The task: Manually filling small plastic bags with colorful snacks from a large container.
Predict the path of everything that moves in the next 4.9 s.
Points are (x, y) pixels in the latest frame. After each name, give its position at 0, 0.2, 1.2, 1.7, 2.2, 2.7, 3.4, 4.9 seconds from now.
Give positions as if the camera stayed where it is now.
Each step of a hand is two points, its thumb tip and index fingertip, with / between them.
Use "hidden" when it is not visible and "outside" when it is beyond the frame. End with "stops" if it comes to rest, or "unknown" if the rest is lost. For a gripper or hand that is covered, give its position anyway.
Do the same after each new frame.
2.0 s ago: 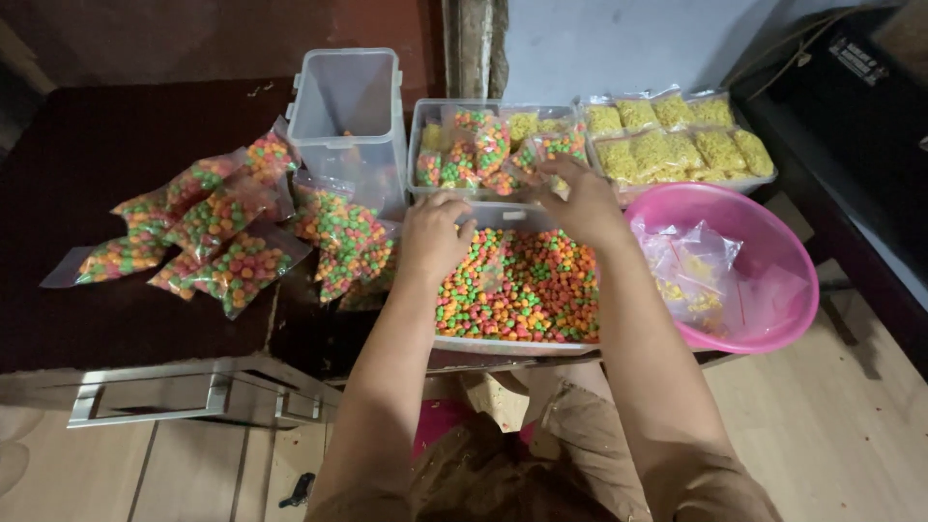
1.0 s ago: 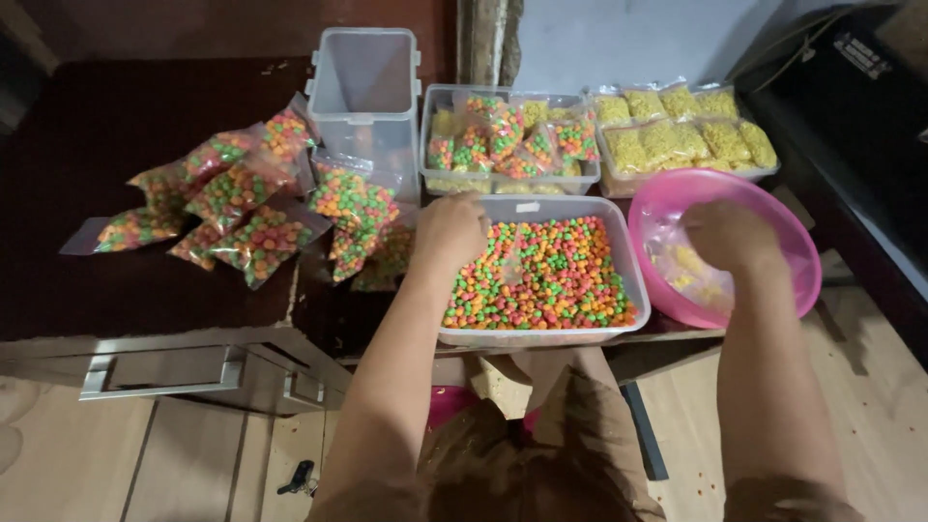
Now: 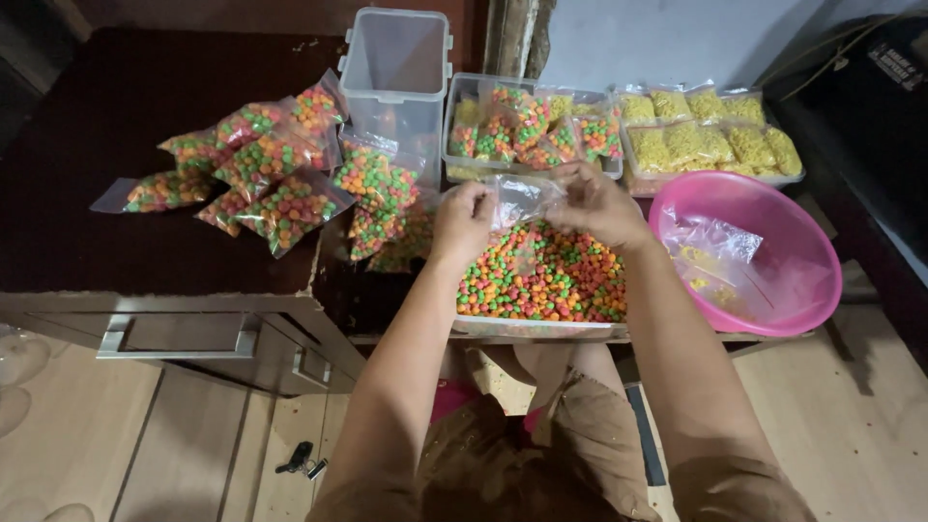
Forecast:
small clear zip bag: (522, 199) (526, 195) (530, 217) (517, 237) (516, 231) (479, 200) (491, 214) (516, 209)
clear plastic scoop: (525, 257) (525, 257) (525, 257) (525, 257) (525, 257) (530, 255) (525, 258) (553, 260)
left hand: (500, 201)/(498, 203) (504, 205)/(498, 196) (511, 214)/(513, 212) (517, 223)/(506, 214) (532, 244)/(520, 193) (513, 210)/(485, 173) (512, 234)/(502, 202) (533, 223)/(529, 196)
right hand: (547, 218)/(552, 173) (555, 209)/(560, 177) (552, 231)/(559, 227) (544, 212)/(546, 196) (536, 230)/(534, 226) (529, 244)/(519, 222) (544, 272)/(527, 268) (583, 267)/(583, 270)

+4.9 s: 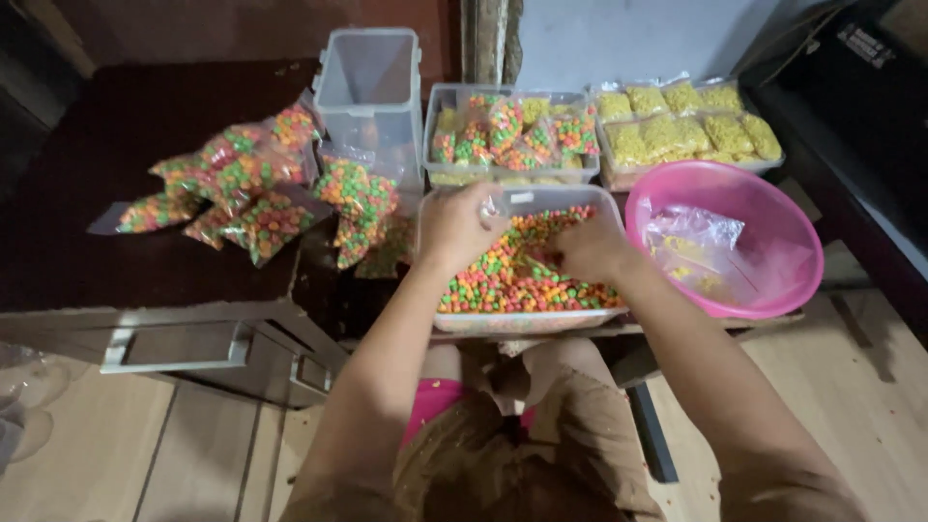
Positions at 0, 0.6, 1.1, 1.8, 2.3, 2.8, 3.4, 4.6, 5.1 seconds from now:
small clear zip bag: (492, 210) (506, 238) (478, 217) (477, 239) (505, 229) (455, 229) (459, 237) (494, 248) (494, 234)
clear plastic scoop: (534, 258) (529, 231) (531, 191) (513, 255) (525, 261) (535, 266) (532, 274) (516, 250) (536, 238)
left hand: (510, 223)/(503, 197) (511, 252)/(513, 231) (503, 234)/(491, 212) (483, 254)/(481, 244) (536, 256)/(514, 225) (484, 240)/(467, 211) (482, 252)/(473, 216) (512, 267)/(505, 222) (517, 254)/(506, 206)
right hand: (563, 263)/(564, 266) (550, 232)/(546, 232) (563, 189)/(563, 183) (538, 267)/(521, 259) (519, 241)/(525, 228) (550, 275)/(546, 278) (550, 277)/(543, 278) (538, 223)/(516, 218) (575, 227)/(560, 223)

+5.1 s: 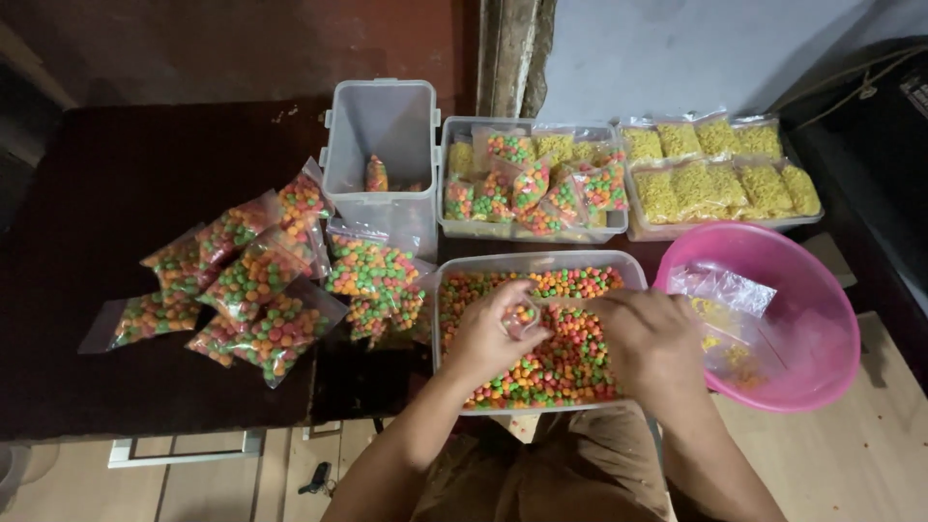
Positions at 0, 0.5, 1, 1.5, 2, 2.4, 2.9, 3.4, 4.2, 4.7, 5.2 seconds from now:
small clear zip bag: (519, 318) (486, 301) (539, 328) (537, 324) (522, 319) (543, 312) (567, 334) (565, 320) (557, 344) (554, 359) (549, 363)
clear plastic scoop: (558, 303) (561, 348) (563, 318) (582, 301) (565, 313) (560, 305) stops
left hand: (544, 339)/(533, 287) (521, 318)/(507, 277) (554, 346)/(551, 303) (565, 362)/(559, 308) (526, 333)/(537, 286) (554, 334)/(548, 260) (564, 329)/(567, 324) (548, 301)/(548, 303) (548, 333)/(545, 337) (547, 354)/(553, 356) (545, 350)/(553, 355)
right hand: (608, 319)/(592, 313) (597, 359)/(568, 358) (597, 319)/(591, 308) (626, 319)/(618, 312) (600, 353)/(600, 339) (585, 361)/(584, 345) (589, 333)/(580, 327) (601, 308)/(590, 308) (577, 332)/(575, 336) (557, 359)/(554, 354) (568, 348)/(563, 353)

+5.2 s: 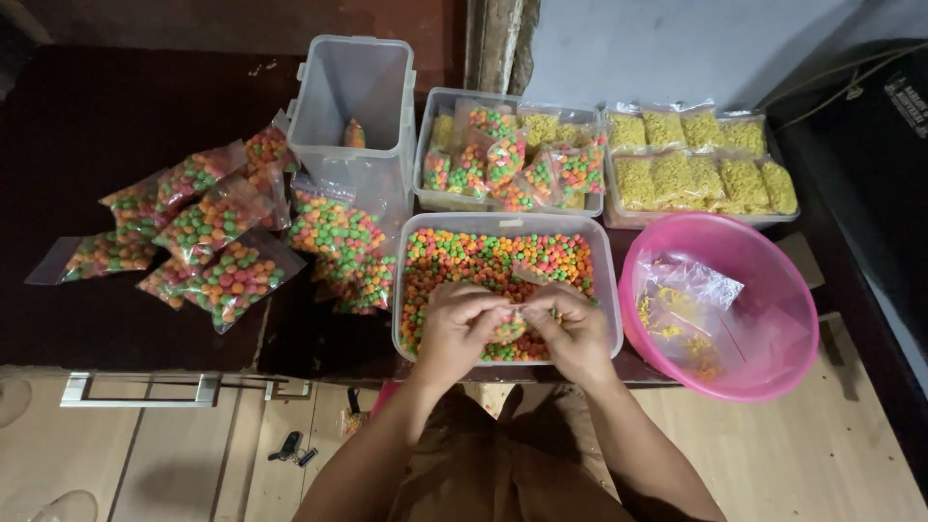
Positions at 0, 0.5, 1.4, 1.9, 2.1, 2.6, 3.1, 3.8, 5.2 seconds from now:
small clear zip bag: (509, 326) (757, 250) (522, 111) stops
small clear zip bag: hidden hidden hidden (726, 327) (725, 319) (507, 304) (515, 305) (514, 294) (457, 286)
clear plastic scoop: (531, 274) (531, 274) (531, 274) (531, 274) (531, 274) (531, 274) (531, 274) hidden (512, 249)
left hand: (502, 309)/(509, 314) (502, 314)/(491, 273) (520, 325)/(514, 299) (515, 326)/(511, 304) (512, 326)/(513, 305) (513, 316)/(506, 323) (509, 310)/(519, 309) (513, 330)/(509, 266) (475, 292)/(467, 260)
right hand: (524, 308)/(519, 313) (805, 295)/(840, 298) (652, 355)/(650, 321) (734, 301)/(738, 289) (765, 310)/(745, 291) (529, 315)/(507, 313) (522, 308)/(521, 307) (528, 323)/(527, 323) (536, 255)/(538, 248)

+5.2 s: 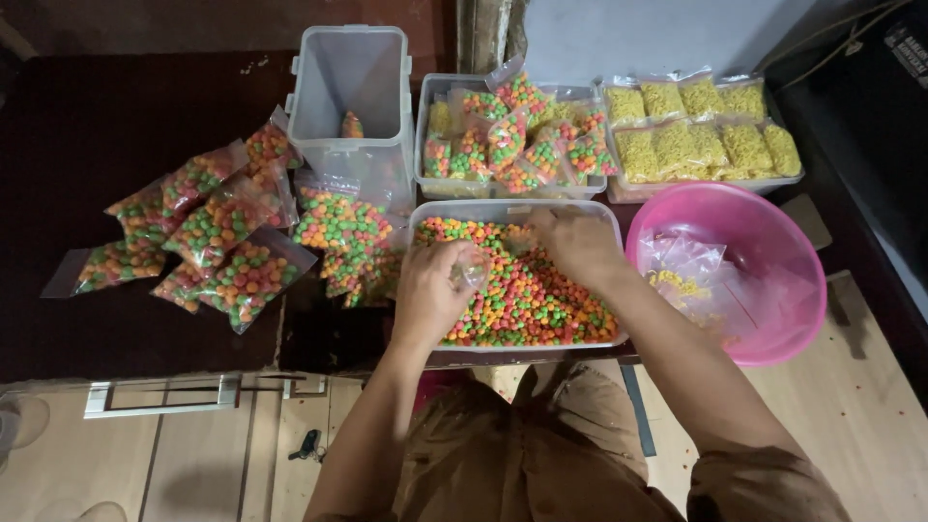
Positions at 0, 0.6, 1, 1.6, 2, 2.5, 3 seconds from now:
clear plastic scoop: (519, 233) (510, 274) (500, 261) (524, 219) (504, 277) (493, 255) (522, 239)
right hand: (544, 237)/(545, 231) (536, 275)/(517, 280) (521, 249)/(508, 249) (540, 240)/(527, 237) (529, 281)/(515, 285) (517, 243)/(505, 246) (542, 226)/(521, 215)

